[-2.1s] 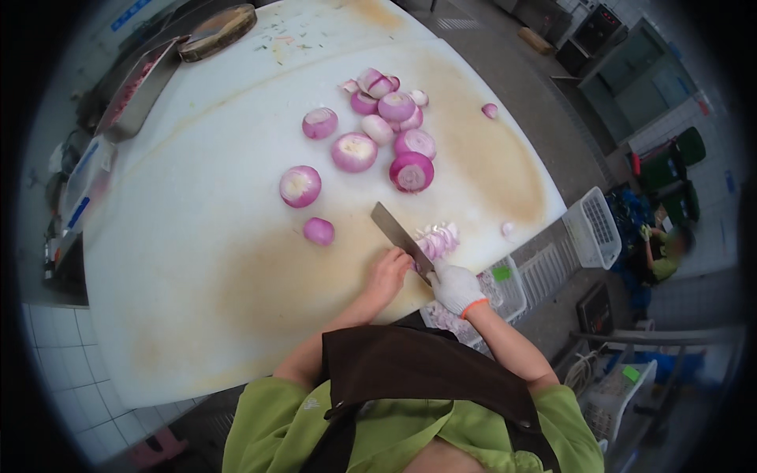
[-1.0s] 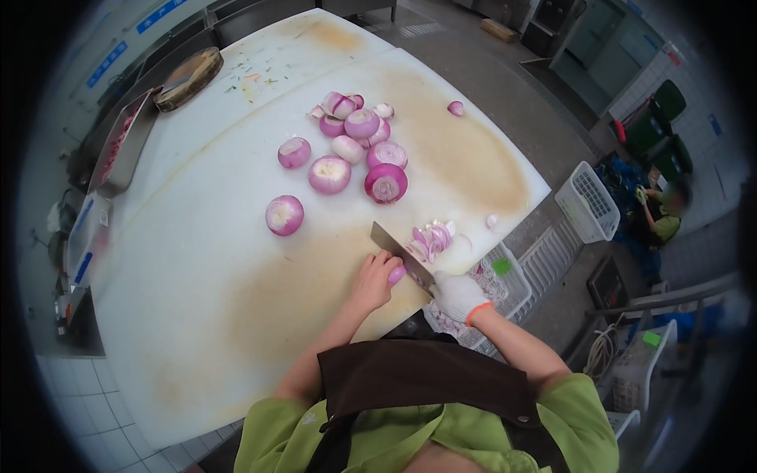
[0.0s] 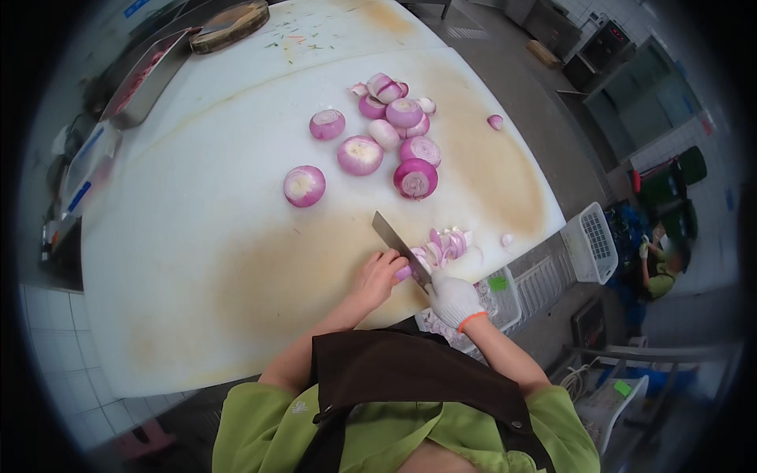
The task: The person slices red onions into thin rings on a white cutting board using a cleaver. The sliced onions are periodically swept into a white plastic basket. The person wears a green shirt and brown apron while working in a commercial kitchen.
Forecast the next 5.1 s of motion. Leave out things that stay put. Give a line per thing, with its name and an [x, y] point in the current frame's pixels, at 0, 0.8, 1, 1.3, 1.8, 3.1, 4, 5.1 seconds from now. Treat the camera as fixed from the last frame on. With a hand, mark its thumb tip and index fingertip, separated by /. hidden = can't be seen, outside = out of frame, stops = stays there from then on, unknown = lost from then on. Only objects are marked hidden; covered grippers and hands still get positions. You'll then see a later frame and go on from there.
steel cleaver: [405, 252] [395, 253] [399, 254] [395, 256] [411, 249] [394, 258] [489, 314] [531, 332]
pile of red onion slices: [444, 247] [444, 247] [444, 247] [444, 247] [444, 247] [435, 250] [495, 299] hidden
left hand: [396, 282]/[405, 265] [399, 280]/[401, 267] [399, 280]/[400, 268] [398, 280]/[398, 269] [400, 277]/[404, 266] [362, 243]/[361, 239] [516, 273]/[520, 273] [478, 318]/[494, 295]
right hand: [429, 286]/[438, 282] [421, 288]/[432, 285] [424, 290]/[435, 285] [423, 293]/[432, 284] [434, 284]/[443, 281] [417, 296]/[425, 291] [486, 341]/[489, 344] [529, 370]/[535, 365]

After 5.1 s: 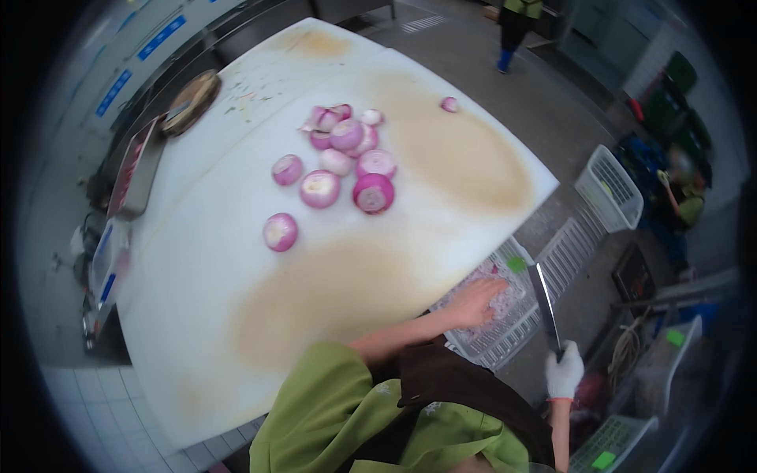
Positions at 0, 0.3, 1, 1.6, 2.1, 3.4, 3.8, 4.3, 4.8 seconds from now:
steel cleaver: [546, 310] [433, 276] [377, 257] [352, 252] [392, 256] [386, 266] [380, 279] stops
peeled red onion with pale top: [280, 232] [282, 228] [358, 266] [361, 263] [364, 269] [366, 287] [363, 289] [361, 292] [358, 295]
left hand: [485, 309]/[497, 282] [315, 235]/[294, 210] [376, 287]/[347, 257] [375, 283]/[354, 256] [375, 280]/[360, 259] [373, 298]/[376, 280] [374, 297]/[373, 281] [374, 298]/[369, 284] [370, 299]/[368, 287]
right hand: [552, 352]/[558, 345] [464, 311]/[471, 308] [417, 289]/[424, 283] [391, 277]/[395, 272] [419, 285]/[429, 283] [414, 300]/[426, 296] [411, 301]/[423, 296] stops

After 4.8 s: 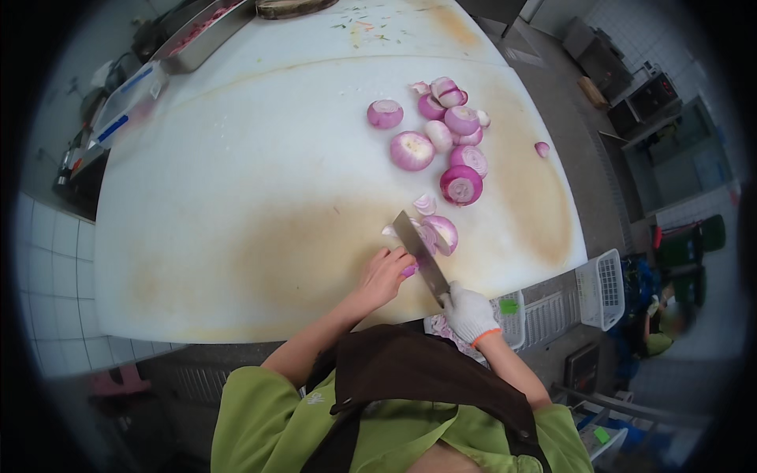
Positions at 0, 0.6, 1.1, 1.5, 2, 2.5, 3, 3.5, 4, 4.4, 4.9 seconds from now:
steel cleaver: [423, 258] [421, 257] [408, 260] [432, 250] [422, 252] [413, 252] [408, 254] [412, 250] [421, 258] [394, 265] [428, 251]
red onion half: [440, 234] [440, 234] [440, 234] [440, 234] [440, 234] [440, 234] [440, 234] [440, 234] [440, 234] [451, 232] [408, 253]
left hand: [406, 276]/[413, 265] [403, 275]/[411, 263] [401, 280]/[409, 266] [413, 271]/[418, 256] [409, 272]/[413, 261] [409, 271]/[411, 262] [408, 272]/[408, 264] [407, 273]/[405, 266] [454, 211]/[455, 199] [443, 240]/[457, 219] [405, 264]/[403, 241]
right hand: [443, 296]/[454, 296] [438, 297]/[448, 297] [429, 297]/[440, 296] [453, 285]/[463, 284] [443, 289]/[453, 288] [435, 289]/[445, 286] [431, 291]/[441, 286] [431, 293]/[441, 291] [437, 291]/[447, 287] [411, 290]/[418, 284] [441, 283]/[449, 274]

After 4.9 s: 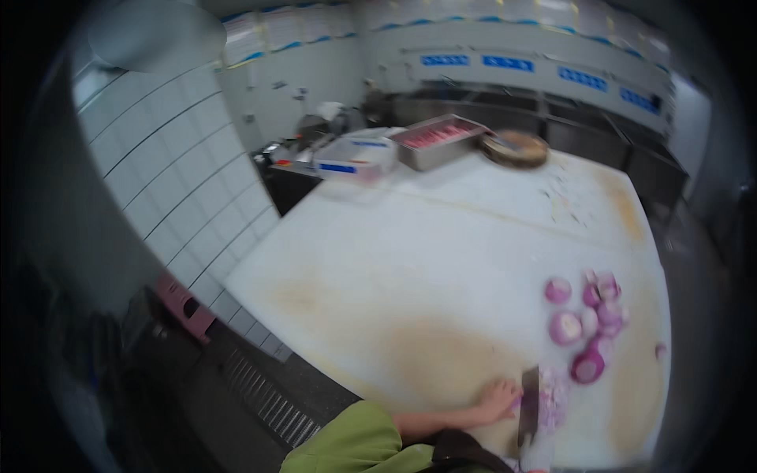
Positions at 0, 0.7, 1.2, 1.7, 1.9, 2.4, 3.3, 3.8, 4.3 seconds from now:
steel cleaver: [530, 408] [522, 396] [517, 397] [514, 396] [515, 400] [511, 394] [507, 395] [501, 396] [495, 384]
red onion half: [515, 403] [497, 401] [499, 402] [499, 403] [499, 404] [499, 404] [498, 407] [496, 412] [490, 408]
left hand: [507, 412]/[516, 393] [492, 411]/[505, 398] [490, 415]/[509, 398] [492, 416]/[509, 398] [491, 417]/[508, 400] [490, 409]/[506, 399] [491, 412]/[503, 403] [494, 414]/[503, 407] [482, 412]/[493, 402]
right hand: [526, 436]/[535, 432] [523, 429]/[529, 430] [520, 431]/[525, 433] [518, 431]/[524, 433] [515, 431]/[523, 433] [515, 428]/[522, 429] [513, 427]/[521, 428] [507, 428]/[515, 426] [501, 419]/[504, 416]

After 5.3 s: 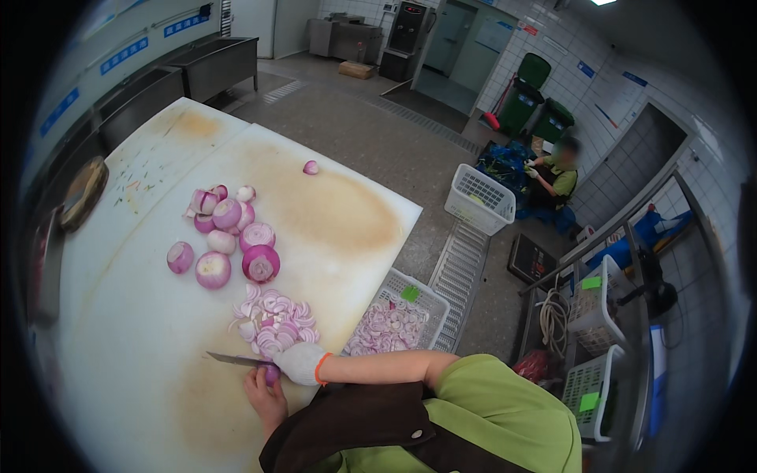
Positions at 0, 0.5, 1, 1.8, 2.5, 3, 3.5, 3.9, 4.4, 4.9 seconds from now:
steel cleaver: [244, 361] [252, 344] [251, 340] [252, 348] [253, 351] [254, 352] [261, 352] [251, 367] stops
left hand: [276, 381]/[263, 369] [277, 381]/[265, 359] [276, 373]/[266, 354] [275, 373]/[268, 357] [276, 374]/[267, 361] [276, 372]/[268, 362] [280, 371]/[272, 359] [274, 383]/[268, 378] stops
right hand: [284, 365]/[286, 361] [287, 352]/[291, 346] [293, 350]/[293, 347] [299, 353]/[298, 349] [297, 357]/[297, 353] [294, 355]/[295, 352] [301, 358]/[303, 355] [292, 369]/[294, 366] [300, 377]/[300, 373] [293, 374]/[294, 370]

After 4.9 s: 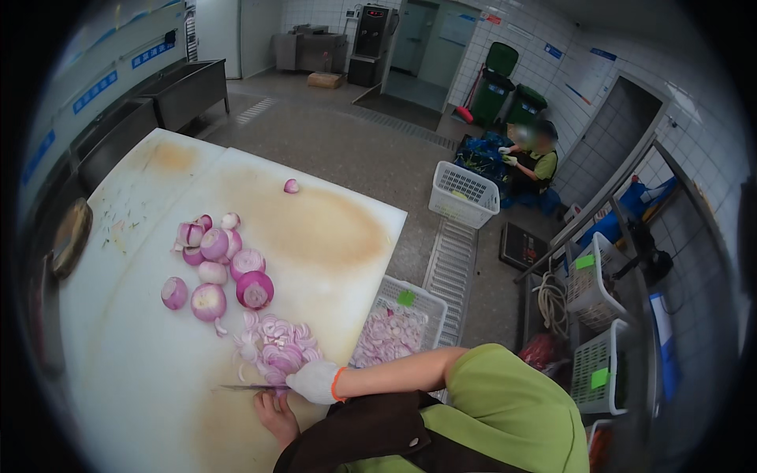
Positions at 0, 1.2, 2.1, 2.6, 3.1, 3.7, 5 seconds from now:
steel cleaver: [257, 387] [255, 367] [336, 360] [414, 345] [404, 350] [445, 335] [355, 338]
dark purple onion: [254, 290] [254, 290] [254, 290] [254, 290] [254, 290] [254, 290] [254, 333]
pile of red onion slices: [277, 348] [274, 344] [321, 329] [390, 333] stops
left hand: [281, 398]/[274, 395] [246, 393]/[243, 391] [297, 315]/[302, 307] [398, 302]/[403, 294] [441, 379]/[447, 344] [419, 359]/[425, 321] [245, 337]/[239, 323]
right hand: [299, 386]/[300, 382] [298, 387]/[304, 379] [369, 373]/[376, 368] [443, 368]/[449, 364] [456, 359]/[455, 356] [480, 344]/[476, 342] [395, 359]/[387, 345]

